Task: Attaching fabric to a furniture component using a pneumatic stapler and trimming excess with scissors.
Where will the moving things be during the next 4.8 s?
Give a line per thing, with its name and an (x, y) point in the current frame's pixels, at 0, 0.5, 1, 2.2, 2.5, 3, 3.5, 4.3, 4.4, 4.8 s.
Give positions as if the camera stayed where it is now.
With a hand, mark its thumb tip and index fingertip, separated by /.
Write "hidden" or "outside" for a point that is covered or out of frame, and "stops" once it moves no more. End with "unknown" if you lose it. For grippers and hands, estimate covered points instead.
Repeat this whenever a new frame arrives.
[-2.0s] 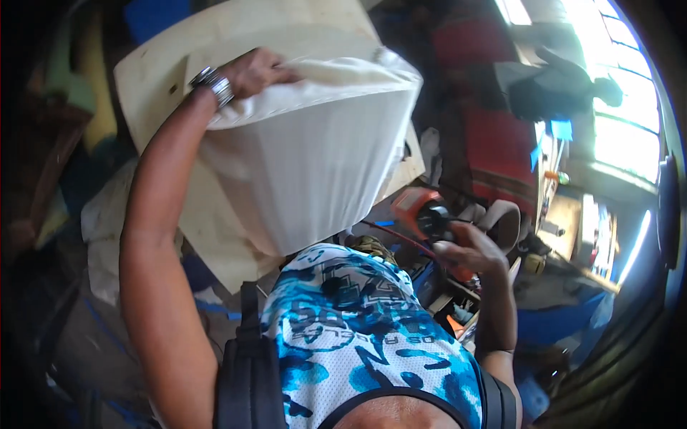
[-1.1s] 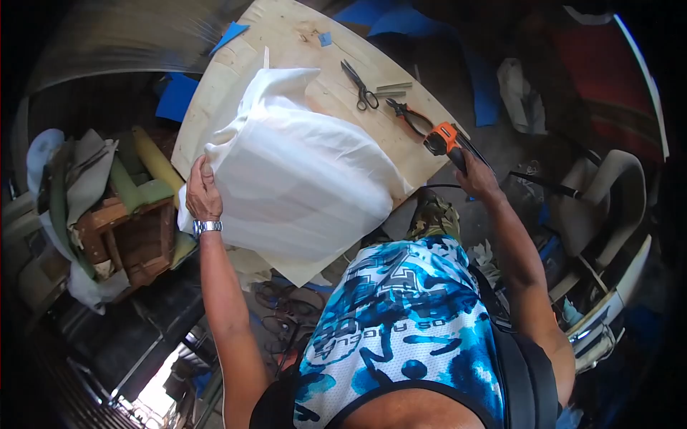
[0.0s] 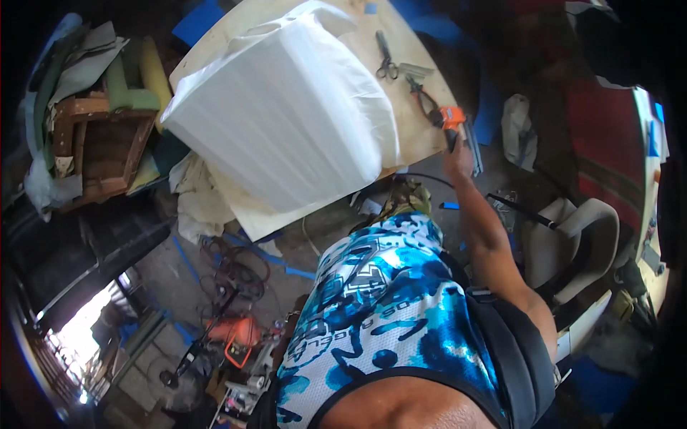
wooden furniture panel covered in white fabric: (284, 116) (284, 116) (284, 116) (284, 116) (284, 116) (284, 116) (284, 116) (284, 116) (284, 116) (283, 132)
orange pneumatic stapler: (455, 125) (412, 157) (408, 139) (414, 156) stops
large black-handled scissors: (385, 59) (385, 59) (385, 59) (387, 62) (422, 120) hidden hidden (395, 236) (402, 217) (397, 163)
left hand: (314, 270)/(312, 266) (316, 265)/(314, 262) (316, 273)/(314, 270) (317, 269)/(311, 267) (263, 226)/(261, 226) (254, 181)/(255, 181) (207, 171)/(219, 161) (182, 165)/(177, 153) (189, 149)/(174, 134) (299, 69)/(270, 50)
right hand: (448, 153)/(460, 137) (417, 184)/(420, 161) (411, 159)/(411, 145) (397, 87)/(395, 90) (441, 132)/(447, 136) (509, 187)/(509, 194) (446, 216)/(443, 223) (419, 234)/(423, 241) (423, 217)/(424, 226) (396, 178)/(391, 184)

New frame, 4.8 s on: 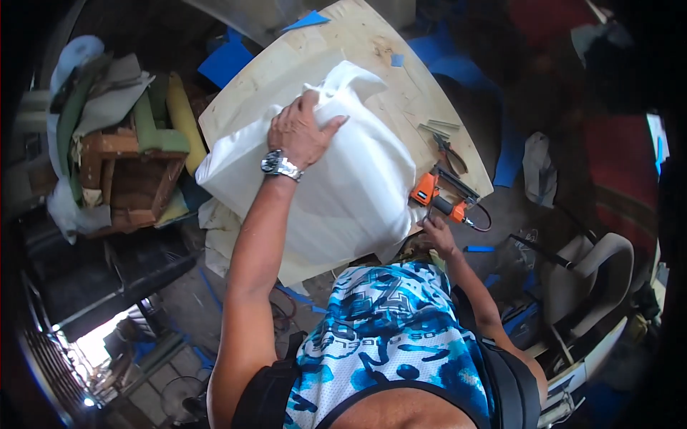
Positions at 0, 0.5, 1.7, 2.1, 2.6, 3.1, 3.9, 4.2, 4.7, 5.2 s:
wooden furniture panel covered in white fabric: (322, 177) (333, 169) (302, 172) (256, 180) (252, 213) (260, 206) (273, 200) (249, 218) (230, 231) (230, 231)
large black-handled scissors: (432, 209) (435, 217) (436, 236) (449, 184) (487, 196) (481, 191) (460, 163) (430, 285) (419, 289) (408, 274)
left hand: (344, 120)/(314, 99) (290, 94)/(272, 82) (208, 75)/(208, 75) (169, 222)/(181, 208) (181, 226)/(182, 218) (159, 176)/(161, 177) (207, 208)/(198, 197) (185, 224)/(174, 218) (376, 215)/(375, 211) (327, 190)/(307, 177)
right hand: (426, 219)/(421, 224) (428, 223)/(426, 229) (429, 233)/(417, 233) (435, 184)/(432, 177) (466, 187)/(468, 183) (459, 182)/(456, 180) (451, 198)/(444, 197) (436, 304)/(450, 280) (448, 316)/(462, 284) (440, 311)/(450, 283)

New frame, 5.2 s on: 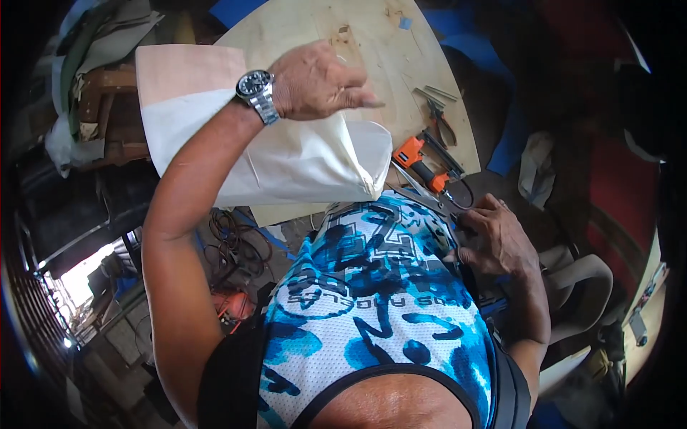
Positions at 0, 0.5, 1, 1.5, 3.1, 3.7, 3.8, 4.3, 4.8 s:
large black-handled scissors: (438, 206) (407, 171) (406, 162) (410, 165) (273, 176) (310, 188) (318, 178) (267, 162) (210, 130)
left hand: (369, 103)/(345, 92) (424, 71)/(386, 45) (443, 59)/(404, 29) (446, 64)/(408, 32) unknown
right hand: (458, 255)/(469, 229) (438, 223)/(460, 191) (428, 223)/(453, 184) (435, 222)/(457, 191) (288, 210)/(310, 170) (354, 236)/(382, 195) (357, 236)/(392, 196) (304, 202)/(332, 163) (262, 163)/(267, 139)

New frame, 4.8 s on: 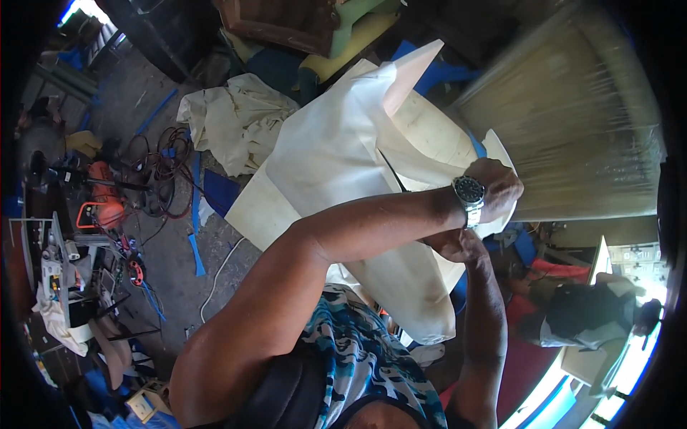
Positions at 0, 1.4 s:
large black-handled scissors: (398, 180) (371, 97)
left hand: (501, 195)/(495, 195) (609, 274)/(610, 260)
right hand: (418, 240)/(411, 224) (365, 116)/(395, 132)

